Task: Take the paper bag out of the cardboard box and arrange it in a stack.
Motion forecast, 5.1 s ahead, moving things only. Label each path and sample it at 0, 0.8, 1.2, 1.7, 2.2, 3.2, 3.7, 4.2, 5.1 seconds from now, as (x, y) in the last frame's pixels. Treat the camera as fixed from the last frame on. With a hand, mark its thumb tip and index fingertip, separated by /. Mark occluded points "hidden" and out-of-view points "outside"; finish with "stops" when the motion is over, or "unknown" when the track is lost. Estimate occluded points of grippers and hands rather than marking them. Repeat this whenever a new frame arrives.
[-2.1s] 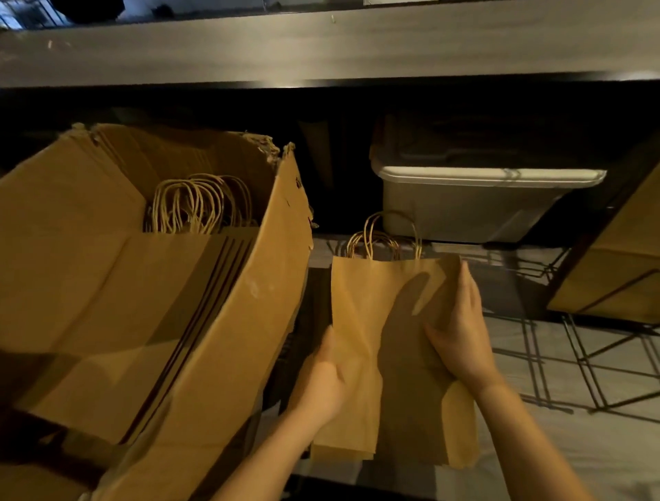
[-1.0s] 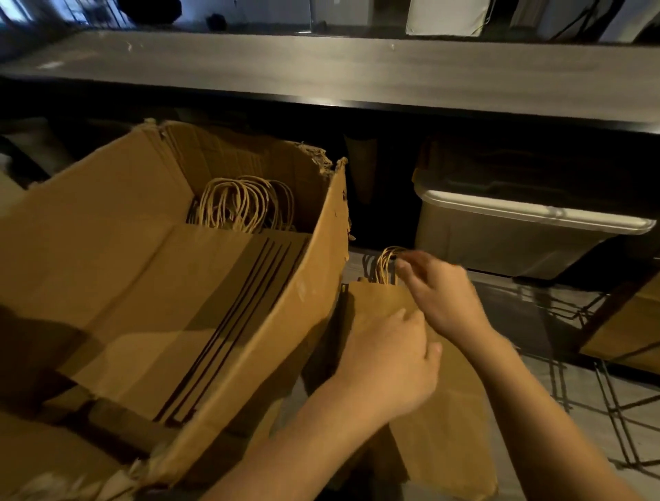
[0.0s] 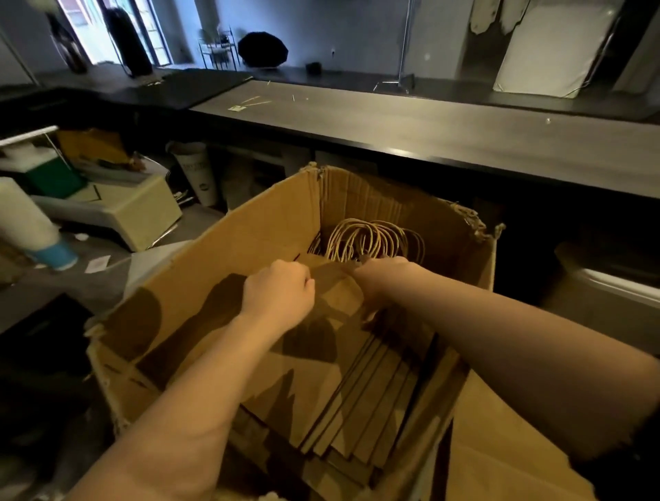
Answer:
brown paper bag: (299, 356) (299, 356) (309, 342) (336, 293) (427, 235) (592, 459) (528, 471) (531, 473) (540, 500)
left hand: (312, 271)/(308, 275) (305, 269)/(297, 273) (299, 269)/(280, 245) (278, 222)/(264, 207) (391, 95)/(371, 79) (502, 420)/(523, 359) (463, 439)/(470, 376) (499, 445)/(470, 386) (657, 368)/(626, 301)
right hand: (359, 320)/(348, 275) (342, 313)/(325, 242) (318, 252)/(321, 230) (365, 198)/(357, 191) (514, 97)/(501, 70) (610, 331)/(598, 323) (565, 427)/(570, 381) outside/(621, 466) (570, 344)/(559, 319)

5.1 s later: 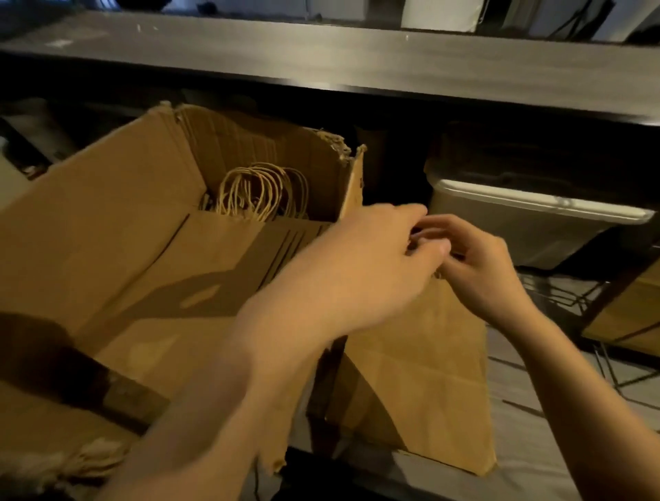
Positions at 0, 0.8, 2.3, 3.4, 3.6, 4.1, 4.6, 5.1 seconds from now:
brown paper bag: (186, 300) (186, 300) (184, 286) (467, 279) (481, 291) (448, 381) (421, 399) (436, 370)
left hand: (455, 241)/(444, 191) (196, 231)/(199, 209) (224, 232)/(199, 191) (426, 209)/(391, 151) (457, 241)/(447, 156) (398, 328)/(439, 266) (367, 351)/(384, 302) (392, 331)/(382, 301)
right hand: (422, 245)/(414, 225) (234, 235)/(245, 195) (246, 193)/(255, 189) (618, 181)/(575, 163) (594, 215)/(569, 211) (509, 294)/(537, 277) (471, 365)/(481, 351) (496, 341)/(497, 329)

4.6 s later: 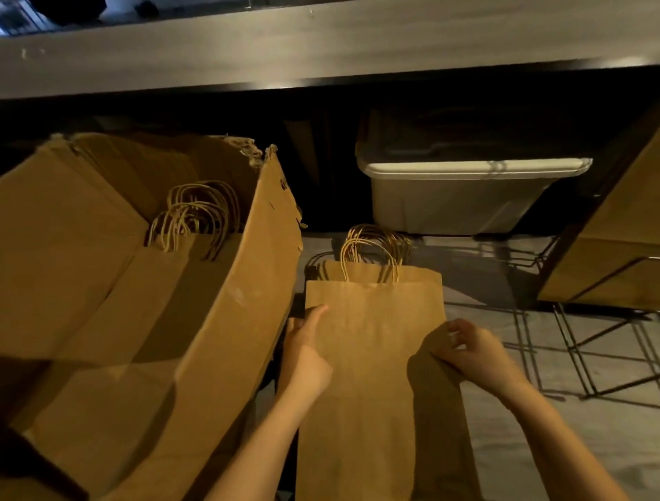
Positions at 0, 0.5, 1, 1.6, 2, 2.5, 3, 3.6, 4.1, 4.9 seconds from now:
brown paper bag: (382, 393) (391, 362) (376, 358) (359, 354) stops
brown paper bag: (124, 346) (124, 346) (124, 346) (124, 346) (124, 346) (124, 346) (124, 346) (90, 361) (75, 355) (6, 357)
left hand: (319, 356)/(330, 301) (340, 331)/(329, 301) (348, 349)/(329, 314) (341, 262)/(335, 232) (100, 191)/(112, 162) (108, 274)/(115, 261) (131, 283)/(132, 271) (92, 278)/(49, 241) (60, 256)/(47, 248) (21, 227)/(40, 239)
right hand: (429, 347)/(439, 329) (446, 320)/(448, 306) (407, 369)/(427, 322) (341, 258)/(333, 246) (158, 208)/(158, 196) (142, 293)/(124, 237) (177, 312)/(164, 264) (112, 266)/(87, 241) (93, 251)/(64, 233) (81, 226)/(77, 213)

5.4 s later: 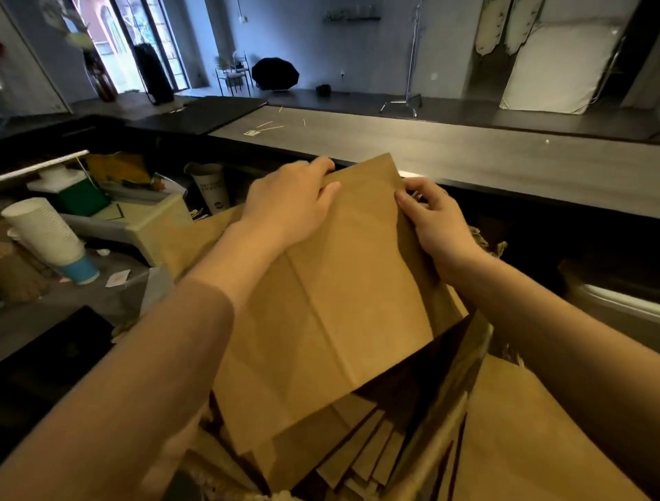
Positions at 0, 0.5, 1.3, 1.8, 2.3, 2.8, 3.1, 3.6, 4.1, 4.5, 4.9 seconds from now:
brown paper bag: (320, 305) (516, 325) (625, 483) (572, 490) outside (537, 490) stops
brown paper bag: (299, 444) (299, 444) (299, 444) (299, 444) (299, 444) (299, 444) (299, 444) (299, 444) (299, 444) (299, 444) (313, 348)
left hand: (338, 176)/(333, 158) (512, 208)/(482, 186) (539, 443)/(574, 360) (505, 424)/(497, 374) (513, 461)/(479, 397) (624, 367)/(603, 342) (507, 264)/(503, 253) (338, 274)/(336, 274) (328, 321)/(323, 311) (342, 333)/(337, 321) (331, 304)/(325, 282)
right hand: (396, 186)/(386, 181) (556, 166)/(538, 157) (581, 352)/(562, 328) (588, 468)/(595, 418) outside/(621, 490) (599, 406)/(592, 372) (524, 305)/(504, 275) (354, 282)/(341, 256) (355, 359)/(337, 302) (357, 347)/(335, 281) (344, 294)/(346, 248)

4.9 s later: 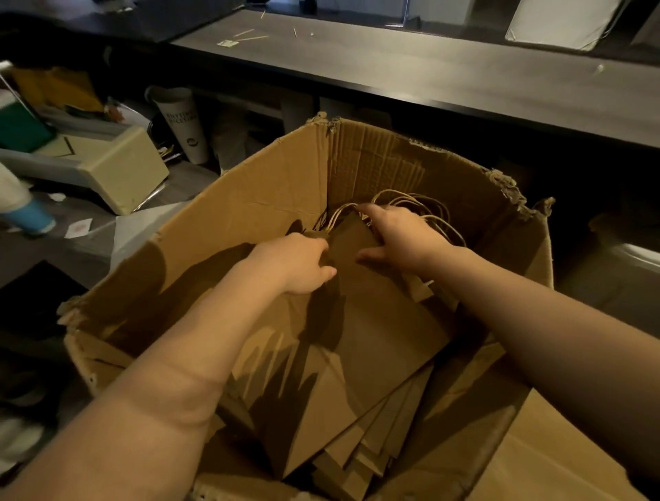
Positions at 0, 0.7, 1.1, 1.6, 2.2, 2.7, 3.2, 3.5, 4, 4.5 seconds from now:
brown paper bag: (335, 336) (326, 323) (309, 318) (318, 309) (366, 297) (588, 316) outside outside (556, 458) (556, 467)
left hand: (337, 265)/(329, 238) (328, 192)/(324, 231) (292, 170)/(287, 209) (252, 166)/(262, 193) (282, 172)/(285, 186) (486, 224)/(427, 186) outside/(647, 259) (580, 412)/(570, 322) (496, 423)/(500, 363) (530, 444)/(492, 367)
right hand: (352, 252)/(353, 197) (352, 212)/(348, 186) (377, 178)/(376, 159) (380, 177)/(398, 165) (418, 232)/(407, 193) outside/(655, 198) outside outside (624, 464)/(653, 435) (616, 489)/(645, 452)

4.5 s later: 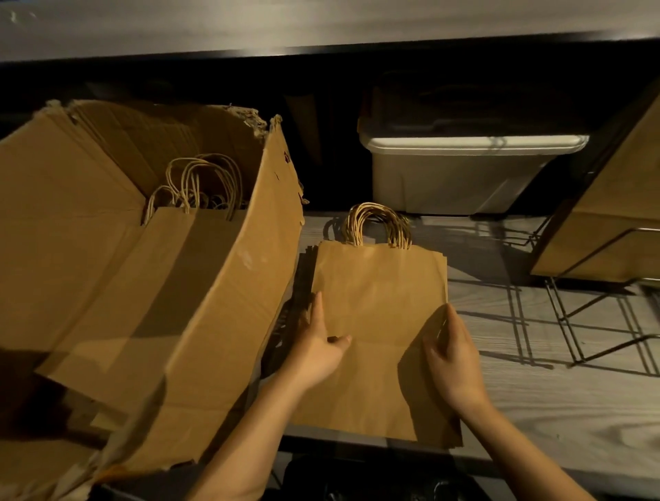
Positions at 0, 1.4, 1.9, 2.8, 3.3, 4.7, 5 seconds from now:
brown paper bag: (379, 341) (337, 335) stops
brown paper bag: (144, 305) (144, 305) (144, 305) (125, 325) (112, 331) (20, 205) outside
left hand: (352, 333)/(317, 284) (61, 222)/(74, 214) (87, 235)/(95, 229) (102, 258)/(92, 243) (78, 242)/(71, 263) outside outside
right hand: (425, 336)/(441, 299) (148, 248)/(83, 182) (192, 280)/(149, 219) (106, 213)/(103, 199) (123, 210)/(122, 207) (126, 177)/(147, 115) (155, 156)/(150, 69)

